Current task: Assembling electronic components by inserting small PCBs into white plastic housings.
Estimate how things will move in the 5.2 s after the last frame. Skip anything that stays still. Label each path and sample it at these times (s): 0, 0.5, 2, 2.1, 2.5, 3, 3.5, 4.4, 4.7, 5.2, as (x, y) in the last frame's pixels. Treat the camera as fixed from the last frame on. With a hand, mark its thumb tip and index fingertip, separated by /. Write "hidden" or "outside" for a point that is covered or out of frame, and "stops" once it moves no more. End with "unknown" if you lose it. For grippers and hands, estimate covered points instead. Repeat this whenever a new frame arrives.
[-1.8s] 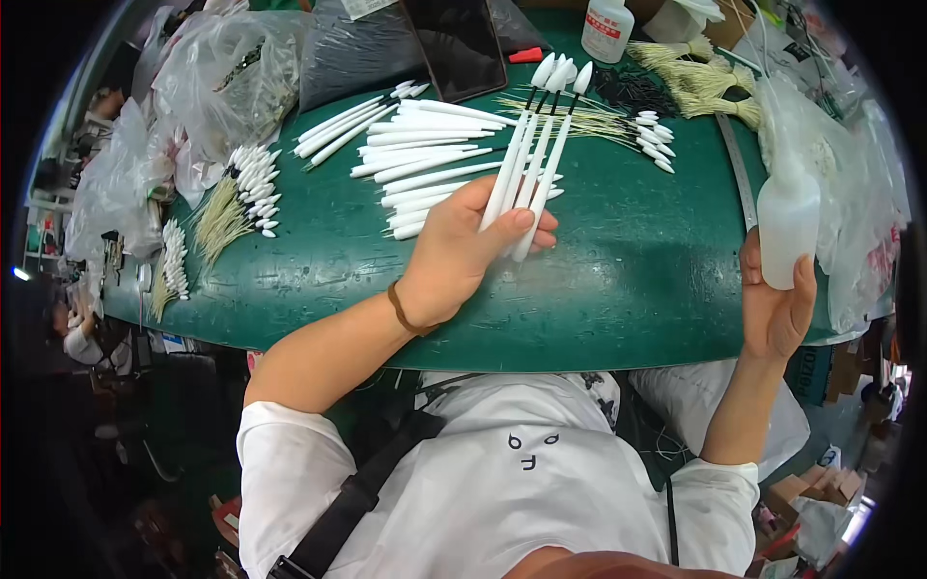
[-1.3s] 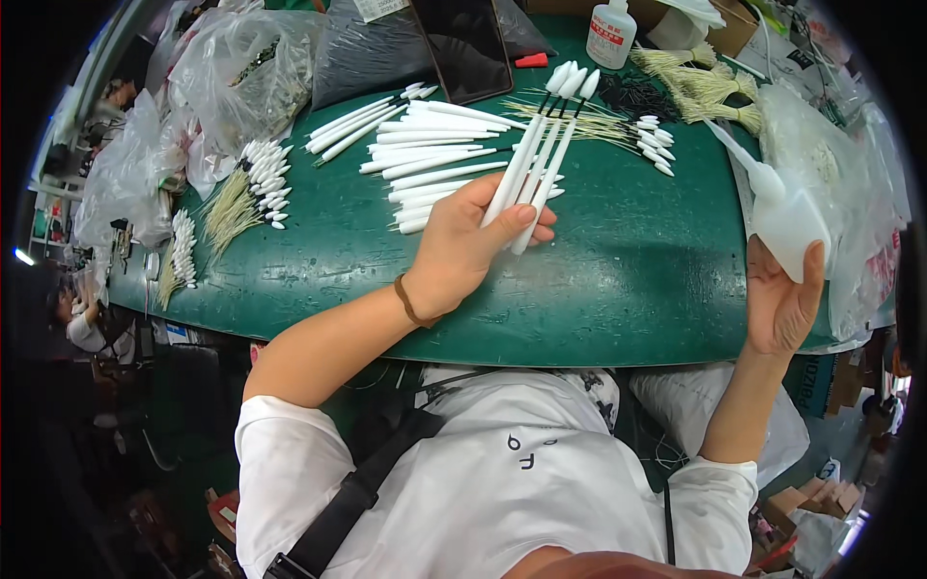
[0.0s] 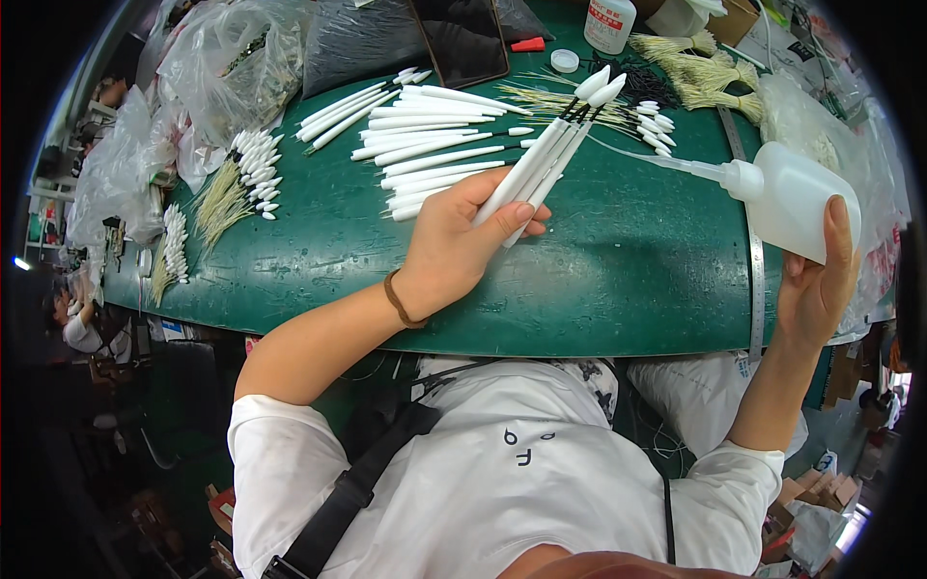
small bunch of white LED candles: (545, 161) hidden (545, 164) (544, 164) (543, 163) (541, 163) (539, 163) (358, 165) (244, 246) (243, 267)

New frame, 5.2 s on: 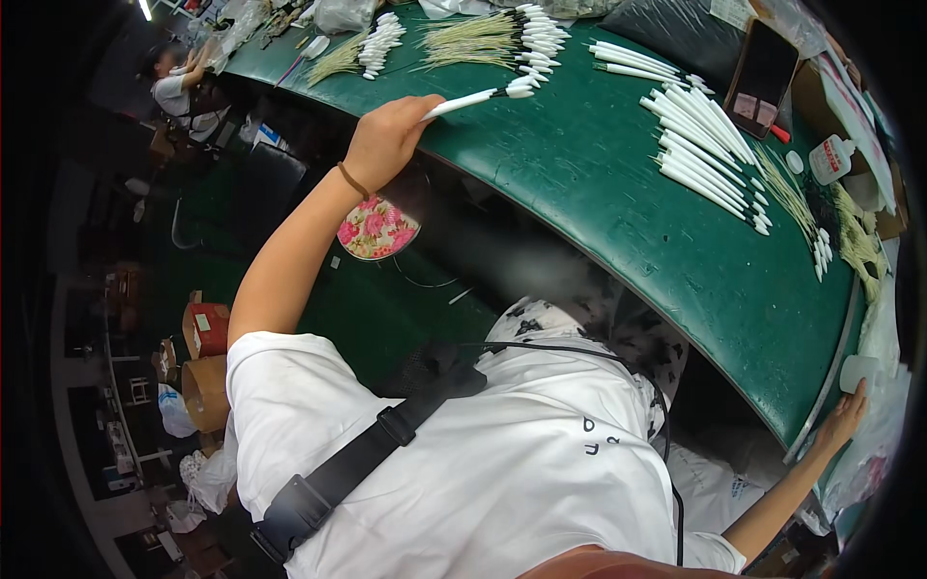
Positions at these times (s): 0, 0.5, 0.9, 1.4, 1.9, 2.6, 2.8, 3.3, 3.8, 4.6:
small bunch of white LED candles: (466, 101) (492, 105) stops
left hand: (429, 116)/(441, 99) (448, 107)/(468, 92) (449, 107)/(470, 88) (455, 126)/(479, 96) (473, 95)/(488, 71) (467, 158)/(476, 141) (499, 189)/(511, 177) (622, 215)/(644, 202) (669, 179)/(697, 152) (669, 176)/(698, 141)
right hand: (861, 389)/(863, 381) (859, 432)/(861, 414) (864, 421)/(867, 402) (861, 414)/(866, 401) (541, 450)/(534, 403) (369, 548)/(353, 523) (353, 578)/(306, 540) outside (686, 440)/(704, 404) (773, 316)/(779, 296)

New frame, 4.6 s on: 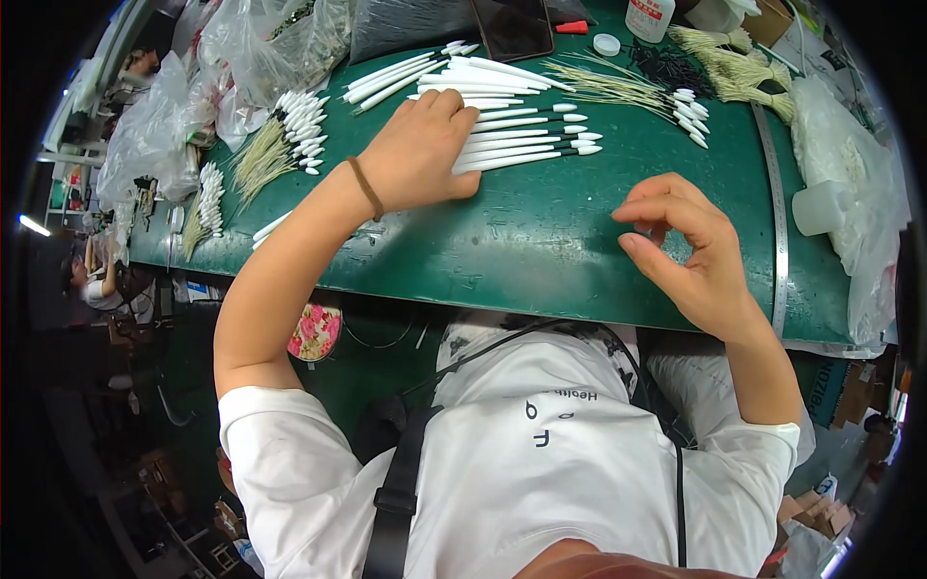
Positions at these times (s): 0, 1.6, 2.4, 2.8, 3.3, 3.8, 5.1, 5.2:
larger bunch of white LED candles: (513, 143) (513, 120) (582, 134) (582, 152) (579, 155) (579, 157) (572, 153) (566, 148)
left hand: (464, 169)/(473, 113) (455, 127)/(474, 105) (583, 171)/(603, 180) (580, 156)/(610, 176) (567, 150)/(607, 167) (580, 165)/(611, 175) (585, 171)/(602, 173) (581, 163)/(599, 166)
right hand: (634, 247)/(626, 222) (639, 268)/(635, 245) (595, 124)/(551, 120) (572, 126)/(546, 137) (578, 125)/(548, 141) (577, 133)/(541, 139) (574, 118)/(552, 153) (585, 125)/(567, 164)

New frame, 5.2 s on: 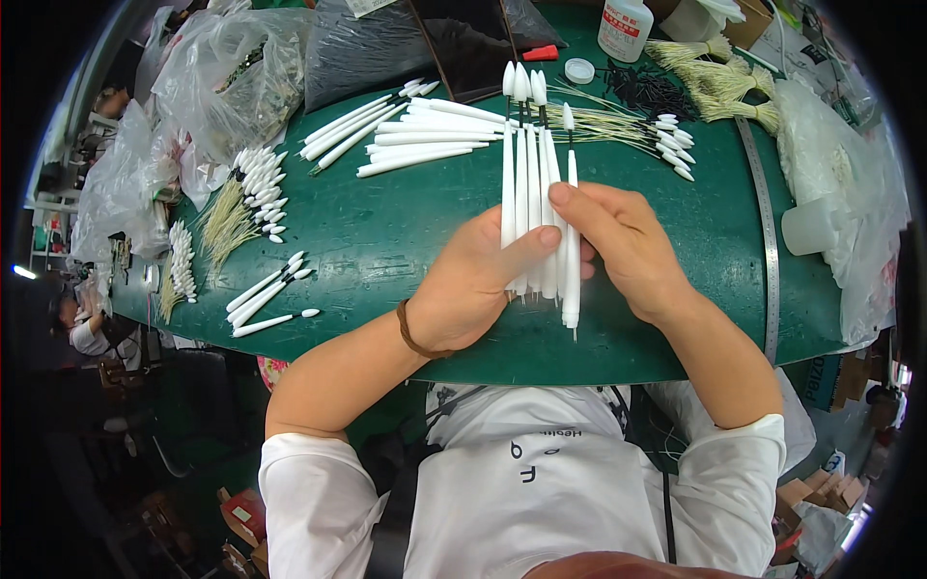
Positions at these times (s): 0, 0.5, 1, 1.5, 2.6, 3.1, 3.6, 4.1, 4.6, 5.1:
translucent squeeze bottle with long nozzle: (810, 226) (810, 226) (810, 226) (810, 226) (834, 243) (829, 230) (834, 203) (822, 178) (824, 179) (827, 193)
larger bunch of white LED candles: (539, 206) (542, 207) (540, 205) (550, 199) (528, 169) (528, 167) (540, 168) (546, 170) (548, 170) (541, 171)
left hand: (557, 230)/(576, 225) (561, 233)/(575, 226) (564, 239)/(568, 214) (563, 238)/(571, 219) (543, 217)/(549, 203) (544, 220)/(545, 202) (542, 223)/(543, 201) stops
right hand: (560, 185)/(542, 227) (558, 190)/(541, 218) (559, 183)/(537, 206) (581, 190)/(565, 188) (849, 283)/(827, 218) (861, 274)/(845, 228) (878, 234)/(859, 183) (861, 212)/(846, 162) (867, 209)/(849, 158) (872, 217)/(850, 178)

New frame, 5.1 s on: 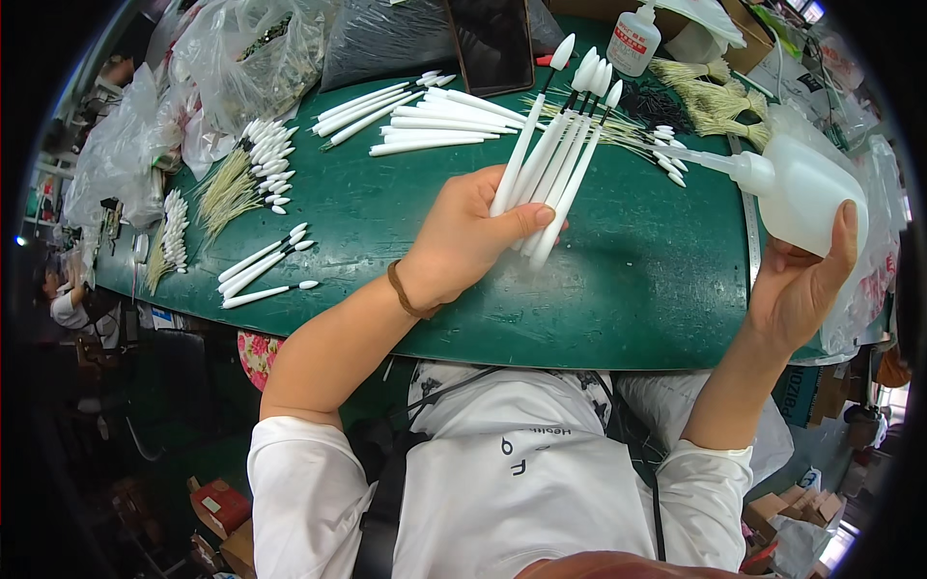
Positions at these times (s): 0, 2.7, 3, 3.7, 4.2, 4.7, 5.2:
translucent squeeze bottle with long nozzle: (808, 195) (809, 206) (806, 204) (832, 256) (803, 275) stops
larger bunch of white LED candles: (552, 162) (549, 161) (539, 159) (517, 155) (541, 167) (375, 201) (210, 233)
right hand: (850, 217)/(831, 186) (842, 222)/(829, 198) (838, 221)/(823, 192) (830, 271)/(826, 248) (796, 271)/(811, 256) (812, 283)/(815, 271) (745, 230)/(744, 211)

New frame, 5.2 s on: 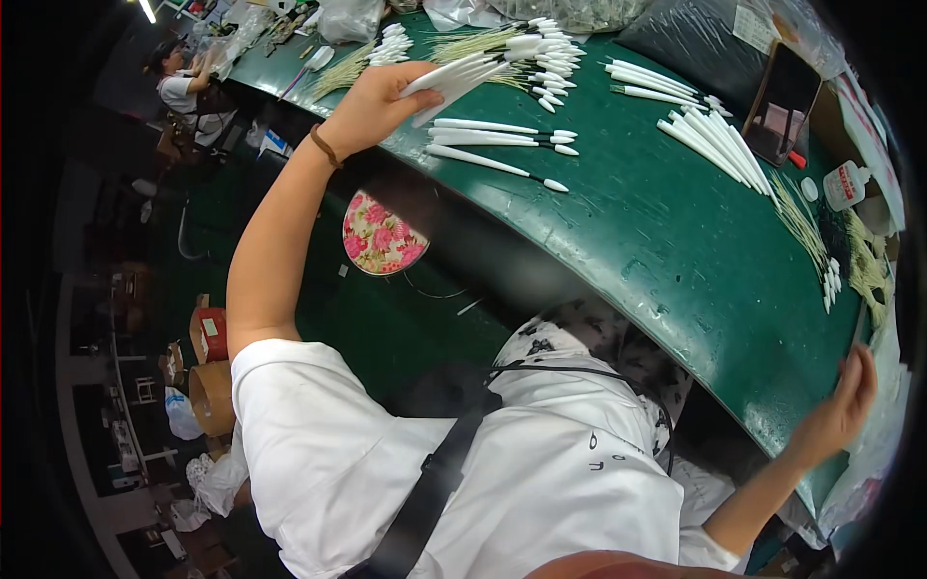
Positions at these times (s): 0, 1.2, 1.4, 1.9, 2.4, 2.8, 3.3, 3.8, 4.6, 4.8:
larger bunch of white LED candles: (461, 78) (476, 97) (484, 99) (492, 107) (490, 113) (491, 109) (488, 97) stops
large pile of wired white flame tips: (524, 56) (493, 56) (507, 56) stops
bunch of white tapered plastic housings: (701, 148) (701, 148) (701, 148) (701, 148) (701, 148) (701, 148) (701, 148) (715, 156) (694, 177) (683, 171)
left hand: (434, 99)/(442, 83) (427, 91)/(452, 79) (434, 93)/(462, 78) (444, 95)/(470, 83) (444, 104)/(470, 87) (440, 104)/(469, 86) (450, 93)/(473, 62) (658, 145)/(704, 144) (678, 148)/(696, 135) (645, 96)/(648, 85)
right hand: (852, 366)/(856, 352) (548, 78)/(537, 64) (593, 57)/(590, 44) (642, 102)/(642, 93) (653, 112)/(652, 102) unknown

